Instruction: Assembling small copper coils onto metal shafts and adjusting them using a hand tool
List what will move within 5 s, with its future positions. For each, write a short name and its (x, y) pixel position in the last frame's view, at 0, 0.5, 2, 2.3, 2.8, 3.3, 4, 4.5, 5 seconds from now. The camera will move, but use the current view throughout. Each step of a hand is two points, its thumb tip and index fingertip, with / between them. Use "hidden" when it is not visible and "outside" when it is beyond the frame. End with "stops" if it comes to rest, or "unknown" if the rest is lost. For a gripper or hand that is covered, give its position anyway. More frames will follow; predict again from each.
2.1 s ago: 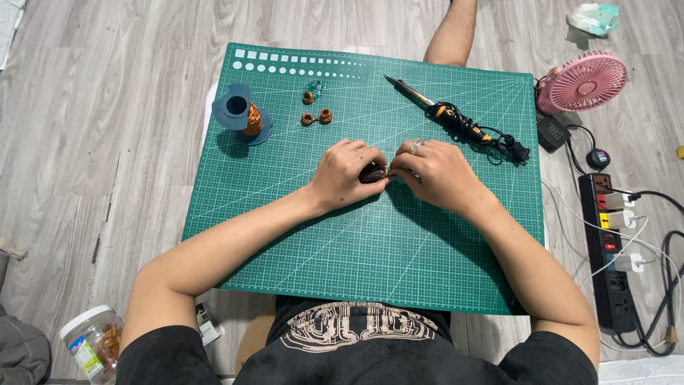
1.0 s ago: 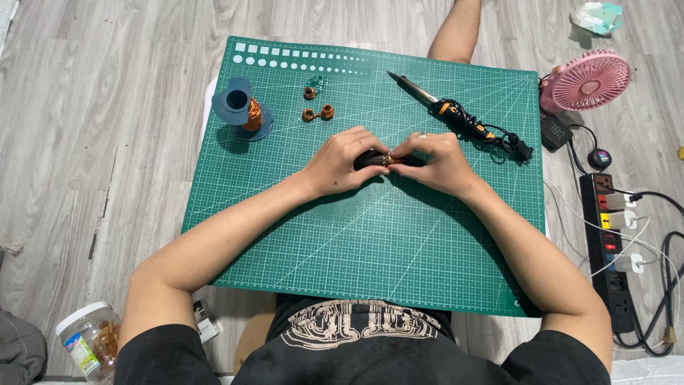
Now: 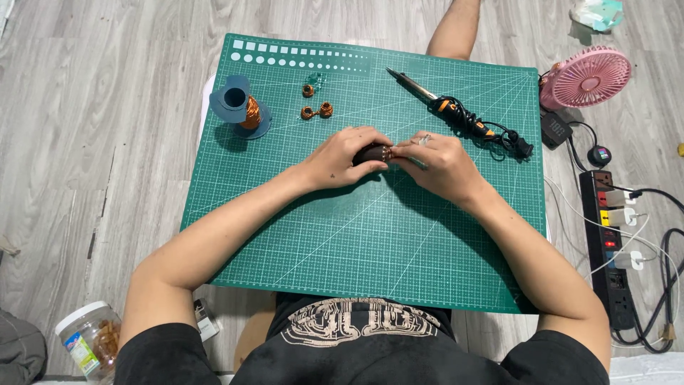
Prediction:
motor armature with copper winding and metal shaft: (370, 155) (372, 152) (362, 141) (360, 137) (360, 138) (350, 130) stops
small copper coil: hidden hidden (407, 137) (415, 127) (409, 132) (397, 147) (393, 153) (395, 151) (389, 156)
left hand: (387, 165)/(389, 146) (390, 157)/(392, 139) (373, 150)/(373, 131) (368, 146)/(368, 129) (368, 147)/(374, 123) (384, 153)/(385, 140) (385, 153)/(389, 138) (381, 145)/(384, 133) (388, 155)/(388, 147)
right hand: (399, 154)/(395, 152) (398, 151)/(398, 145) (409, 141)/(408, 130) (419, 130)/(420, 121) (413, 137)/(412, 123) (398, 154)/(400, 139) (394, 152)/(398, 149) (394, 152)/(399, 148) (389, 156)/(391, 154)

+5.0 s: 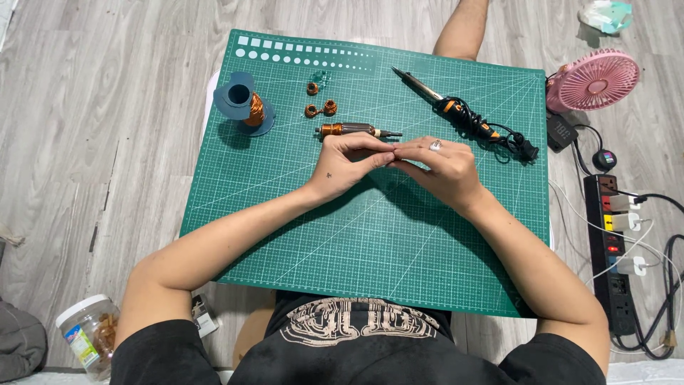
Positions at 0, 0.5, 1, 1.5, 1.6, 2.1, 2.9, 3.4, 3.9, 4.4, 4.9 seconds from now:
left hand: (394, 155)/(394, 147) (394, 162)/(393, 152) (393, 166)/(392, 156) (392, 154)/(394, 153) (392, 155)/(394, 154) (392, 154)/(393, 146) (389, 157)/(390, 147) (390, 157)/(392, 149) (392, 158)/(386, 161) (394, 154)/(395, 141) (392, 152)/(395, 140)

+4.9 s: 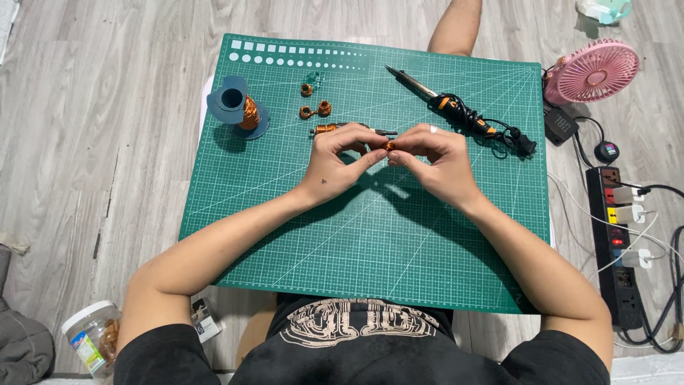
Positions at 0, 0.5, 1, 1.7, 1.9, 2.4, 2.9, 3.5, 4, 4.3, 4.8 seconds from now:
left hand: (385, 151)/(388, 138) (383, 150)/(386, 147) (380, 157)/(373, 159) (384, 154)/(386, 149) (381, 150)/(384, 149) (386, 151)/(386, 152) (336, 101)/(341, 102) (297, 95)/(297, 94) (298, 101)/(301, 95) (292, 99)/(294, 95) (298, 111)/(308, 99)
right hand: (392, 153)/(391, 143) (395, 152)/(391, 149) (393, 154)/(389, 151) (394, 153)/(392, 152) (390, 155)/(387, 154) (390, 157)/(390, 160) (390, 149)/(389, 146) (392, 153)/(389, 151) stops

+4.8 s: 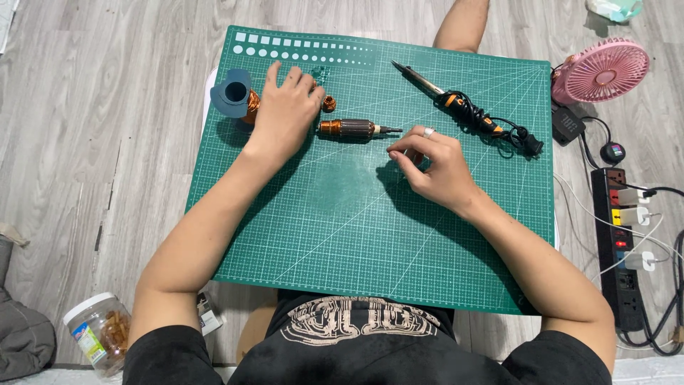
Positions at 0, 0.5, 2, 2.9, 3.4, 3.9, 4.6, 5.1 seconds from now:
motor armature with copper winding and metal shaft: (355, 128) (355, 128) (378, 147) (385, 145) (378, 150) (376, 152) stops
left hand: (301, 107)/(310, 94) (298, 99)/(306, 90) (380, 136)/(391, 139) (378, 144)/(390, 116) (371, 138)/(394, 130) (370, 134)/(395, 137) (374, 136)/(398, 143) (378, 140)/(400, 148)
right hand: (395, 154)/(392, 152) (393, 151)/(391, 153) (389, 171)/(383, 143) (405, 142)/(405, 131) (401, 143)/(404, 108) (397, 146)/(397, 119) (394, 150)/(401, 112) (394, 153)/(391, 139)

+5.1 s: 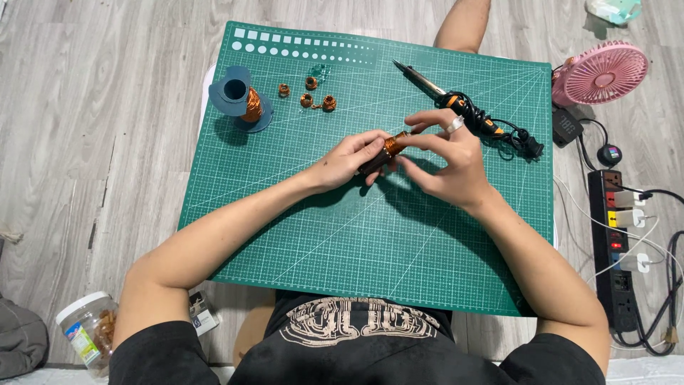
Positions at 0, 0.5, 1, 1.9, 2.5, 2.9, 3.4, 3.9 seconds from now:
left hand: (382, 138)/(403, 147) (382, 139)/(402, 146) (379, 140)/(400, 150) (384, 145)/(401, 157) (382, 141)/(396, 155) (381, 138)/(398, 141) (375, 129)/(392, 135) (379, 129)/(393, 129)
right hand: (397, 152)/(395, 137) (407, 144)/(404, 141) (413, 135)/(409, 140) (408, 144)/(410, 150) (409, 138)/(408, 145) (410, 135)/(405, 145) (405, 143)/(412, 145) (397, 145)/(404, 147)

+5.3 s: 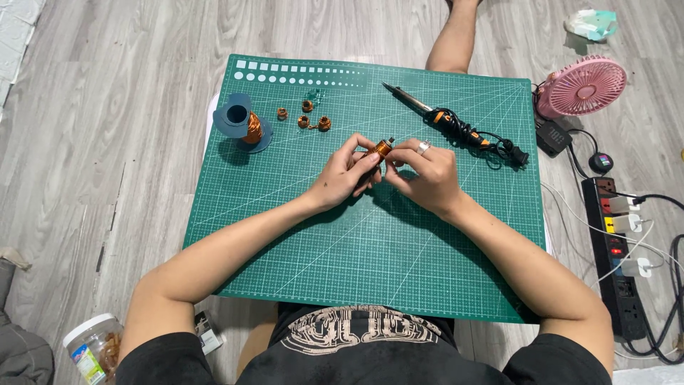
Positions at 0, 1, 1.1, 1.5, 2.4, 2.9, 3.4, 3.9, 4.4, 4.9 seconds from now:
motor armature with copper winding and metal shaft: (372, 160) (377, 190) (377, 190) (367, 164) (366, 160) (368, 171) (365, 162) (353, 140) (354, 150) (359, 156)
left hand: (374, 155)/(377, 150) (386, 203)/(384, 176) (387, 202)/(385, 179) (377, 167)/(380, 156) (377, 165)/(378, 147) (381, 175)/(387, 160) (373, 165)/(372, 146) (351, 137)/(362, 126) (370, 158)/(371, 138) (374, 162)/(377, 142)
right hand: (387, 158)/(389, 159) (400, 145)/(399, 143) (404, 147)/(402, 144) (417, 150)/(421, 152) (458, 126)/(458, 128) (446, 117)/(444, 112) (489, 97)/(484, 93) (505, 97)/(506, 91) (539, 95)/(542, 83) (444, 114)/(438, 104)

